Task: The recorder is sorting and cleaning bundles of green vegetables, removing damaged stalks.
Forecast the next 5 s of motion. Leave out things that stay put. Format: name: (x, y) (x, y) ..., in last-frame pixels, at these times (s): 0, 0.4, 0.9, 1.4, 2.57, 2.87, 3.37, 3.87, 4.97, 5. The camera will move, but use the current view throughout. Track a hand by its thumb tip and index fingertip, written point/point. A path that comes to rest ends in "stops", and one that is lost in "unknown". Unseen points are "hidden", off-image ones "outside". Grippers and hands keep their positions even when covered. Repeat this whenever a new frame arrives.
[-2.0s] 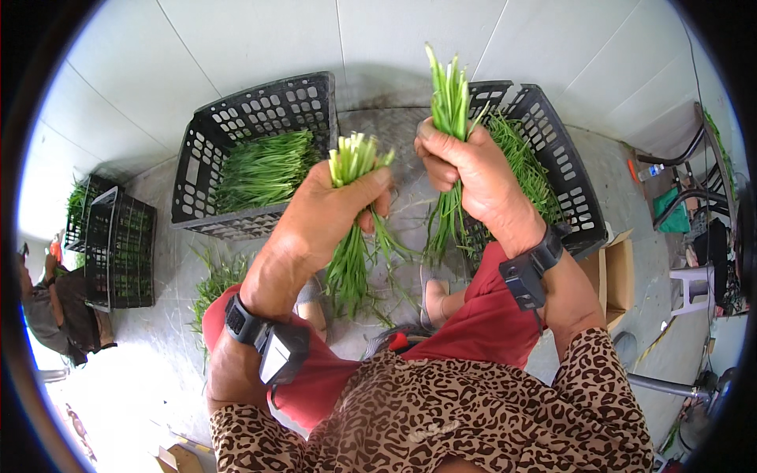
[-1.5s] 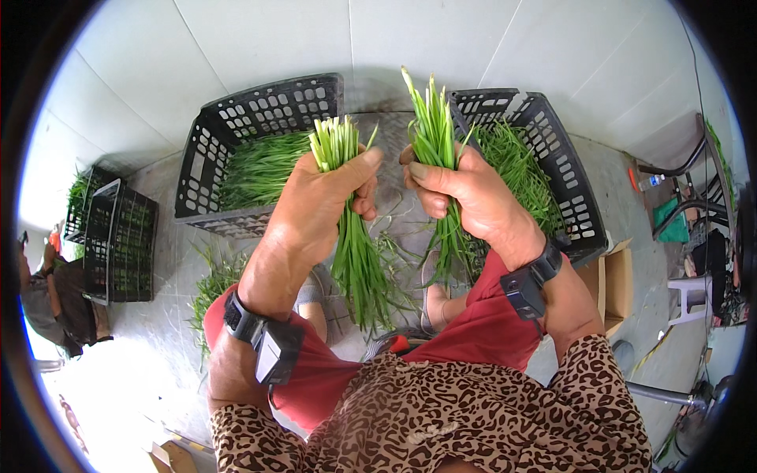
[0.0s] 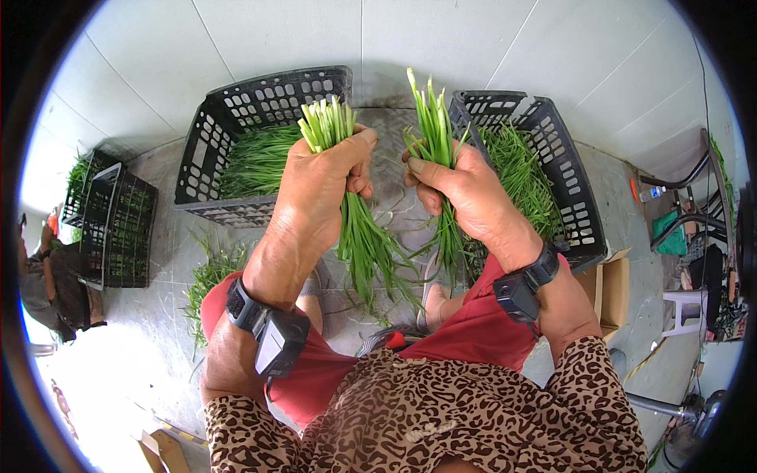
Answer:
thick bunch of trimmed garlic chives: (348, 199) (376, 207) (379, 206) (369, 198) (373, 209) (382, 214) (379, 218) stops
thin bunch of uneven garlic chives: (440, 171) (425, 165) (432, 177) (442, 175) (465, 161) (465, 158) (488, 144) (464, 159) stops
left hand: (374, 133)/(372, 138) (417, 155)/(414, 157) (410, 152)/(411, 158) (397, 139)/(392, 149) (408, 160)/(406, 147) (422, 164)/(422, 168) (423, 180)/(419, 175) (416, 167)/(419, 173) (422, 173)/(422, 172) (422, 174)/(422, 172)
right hand: (412, 162)/(409, 165) (404, 177)/(401, 169) (405, 190)/(397, 180) (432, 144)/(417, 161) (449, 158)/(430, 151) (440, 154)/(430, 152) (474, 119)/(466, 138) (439, 150)/(437, 164) (434, 157)/(430, 163) (434, 158)/(428, 162)

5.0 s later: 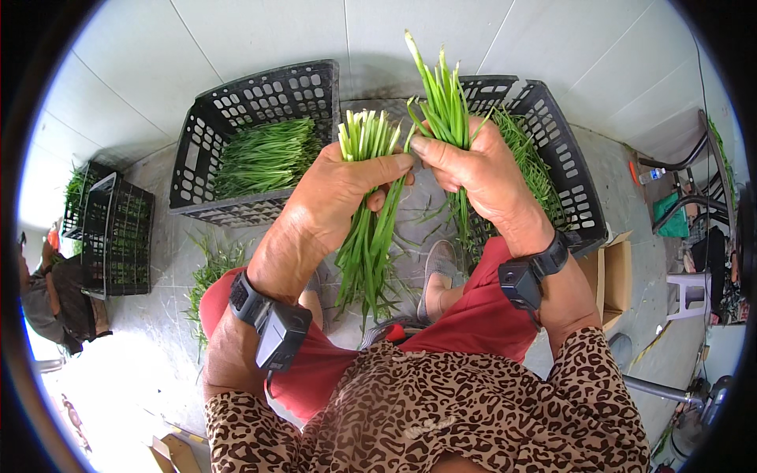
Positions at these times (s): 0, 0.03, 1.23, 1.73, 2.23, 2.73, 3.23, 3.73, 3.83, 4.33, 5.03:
thick bunch of trimmed garlic chives: (367, 210) (367, 211) (362, 214) (367, 221) (366, 222) (366, 202) (373, 208) (359, 196) (355, 195) (356, 187) (354, 184)
thin bunch of uneven garlic chives: (453, 144) (452, 144) (453, 150) (473, 153) (473, 161) (461, 162) (458, 169) (456, 167) (450, 168) (437, 177) (434, 182)
left hand: (407, 159)/(407, 157) (407, 159)/(407, 158) (397, 164)/(403, 164) (409, 174)/(413, 177) (404, 157)/(407, 171) (387, 135)/(389, 150) (407, 154)/(398, 159) (385, 139)/(382, 144) (381, 132)/(379, 137) (379, 120)/(374, 126) (373, 120)/(370, 123)
right hand: (419, 142)/(415, 148) (418, 143)/(413, 147) (420, 143)/(417, 153) (439, 150)/(436, 146) (443, 162)/(433, 151) (450, 129)/(434, 142) (450, 132)/(433, 137) (437, 143)/(428, 160) (433, 149)/(426, 164) (422, 171)/(412, 185) (414, 179)/(410, 201)

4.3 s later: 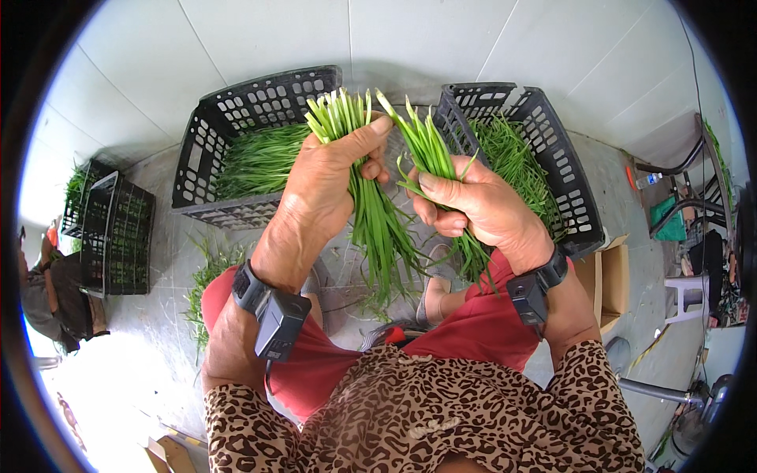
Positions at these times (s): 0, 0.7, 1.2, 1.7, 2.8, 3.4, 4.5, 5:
thick bunch of trimmed garlic chives: (362, 189) (360, 186) (312, 160) (311, 160) (255, 145) (386, 207) (395, 224) (382, 217)
thin bunch of uneven garlic chives: (441, 180) (438, 185) (445, 185) (442, 192) (479, 163) (461, 179) (478, 165) (480, 166)
left hand: (385, 124)/(380, 130) (379, 124)/(377, 127) (293, 84)/(299, 86) (297, 85)/(305, 84) (193, 84)/(200, 81) (413, 160)/(413, 161) (432, 179)/(438, 170) (410, 157)/(413, 157)
right hand: (426, 174)/(416, 188) (418, 182)/(414, 203) (424, 181)/(416, 196) (417, 189)/(416, 202) (455, 143)/(452, 150) (432, 161)/(430, 157) (453, 143)/(440, 149) (452, 138)/(450, 151)

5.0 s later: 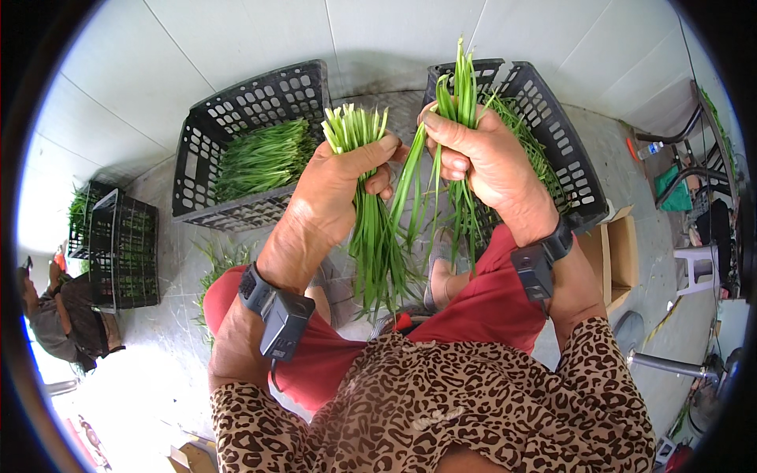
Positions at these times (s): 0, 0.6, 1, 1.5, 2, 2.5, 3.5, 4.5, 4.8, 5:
thick bunch of trimmed garlic chives: (369, 203) (375, 208) (380, 210) (367, 203) (377, 210) (381, 213) (378, 219) (374, 245) stops
thin bunch of uneven garlic chives: (462, 142) (463, 142) (461, 141) (458, 145) (458, 144) (457, 144) (453, 147) (448, 145) (449, 159) (449, 164)
left hand: (391, 141)/(396, 140) (408, 156)/(410, 154) (418, 161)/(419, 159) (390, 138)/(391, 140) (408, 148)/(413, 149) (419, 161)/(420, 166) (401, 179)/(413, 197) (330, 271)/(351, 256) (339, 268)/(357, 257) (339, 266)/(359, 255)
right hand: (430, 116)/(431, 130) (437, 111)/(428, 125) (427, 119)/(420, 127) (431, 116)/(411, 121) (417, 130)/(412, 128) (421, 126)/(418, 129) (424, 122)/(406, 140) (409, 142)/(393, 165) (408, 179)/(389, 174) (402, 199)/(398, 186)

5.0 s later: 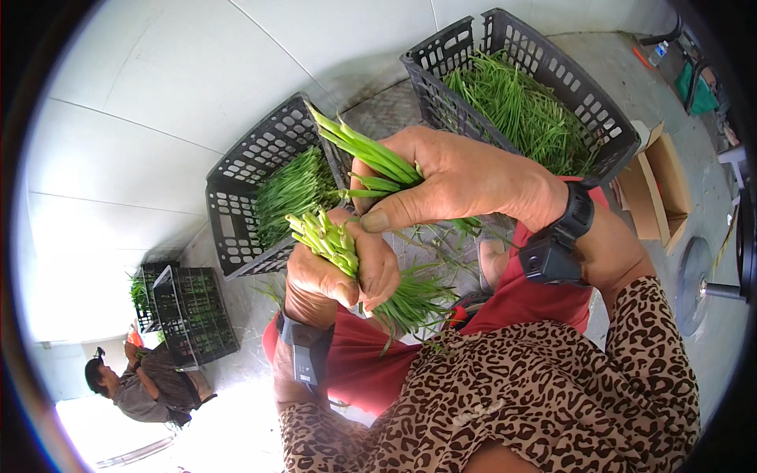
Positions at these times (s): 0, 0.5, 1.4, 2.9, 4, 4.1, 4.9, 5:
thick bunch of trimmed garlic chives: (367, 276) (371, 272) (327, 235) (276, 222) (329, 217) (331, 217) (352, 222) (355, 222)
thin bunch of uneven garlic chives: (406, 175) (425, 145) (420, 154) (437, 115) (405, 171) (406, 174) (413, 160) (412, 166)
left hand: (330, 307)/(354, 288) (369, 305)/(382, 281) (326, 181)/(333, 171) (211, 176)/(218, 177) (323, 156)/(325, 157) (323, 156)/(325, 156) (352, 158)/(352, 161) (356, 158)/(358, 164)
right hand: (366, 231)/(366, 216) (386, 178)/(399, 188) (383, 175)/(371, 174) (399, 119)/(399, 132) (364, 187)/(365, 183) (364, 189)/(366, 186) (371, 156)/(376, 171) (370, 166)/(377, 175)

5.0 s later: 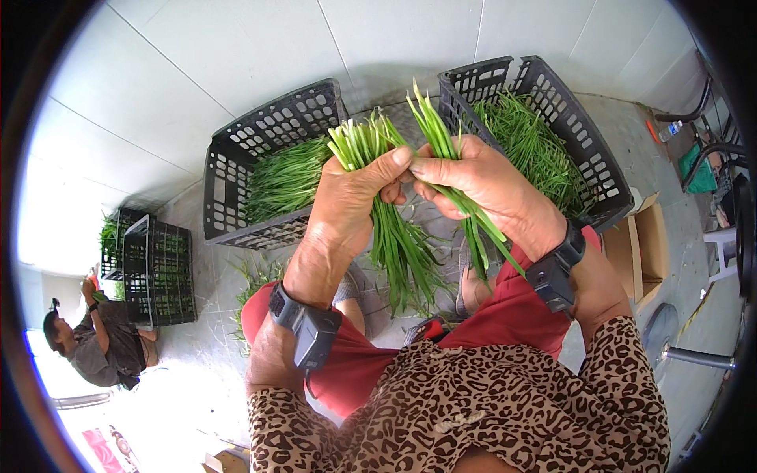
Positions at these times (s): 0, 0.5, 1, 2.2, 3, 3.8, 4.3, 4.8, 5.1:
thick bunch of trimmed garlic chives: (384, 210) (384, 209) (376, 200) (368, 206) (374, 207) (367, 200) (369, 200) (377, 205) (376, 203)
thin bunch of uneven garlic chives: (454, 173) (451, 178) (444, 183) (448, 180) (442, 198) (443, 180) (441, 175) (444, 184) (444, 184)
left hand: (405, 151)/(401, 157) (401, 148)/(402, 158) (362, 132)/(371, 139) (380, 136)/(373, 148) (400, 157)/(393, 159) (374, 139)/(372, 149) (376, 139)/(378, 139) (391, 150)/(386, 150) (384, 146)/(381, 147)
right hand: (417, 161)/(418, 172) (407, 177)/(410, 186) (408, 183)/(401, 192) (418, 184)/(414, 195) (410, 200)/(408, 220) (422, 148)/(409, 172) (425, 143)/(410, 159) (417, 156)/(414, 179) (419, 152)/(413, 177)

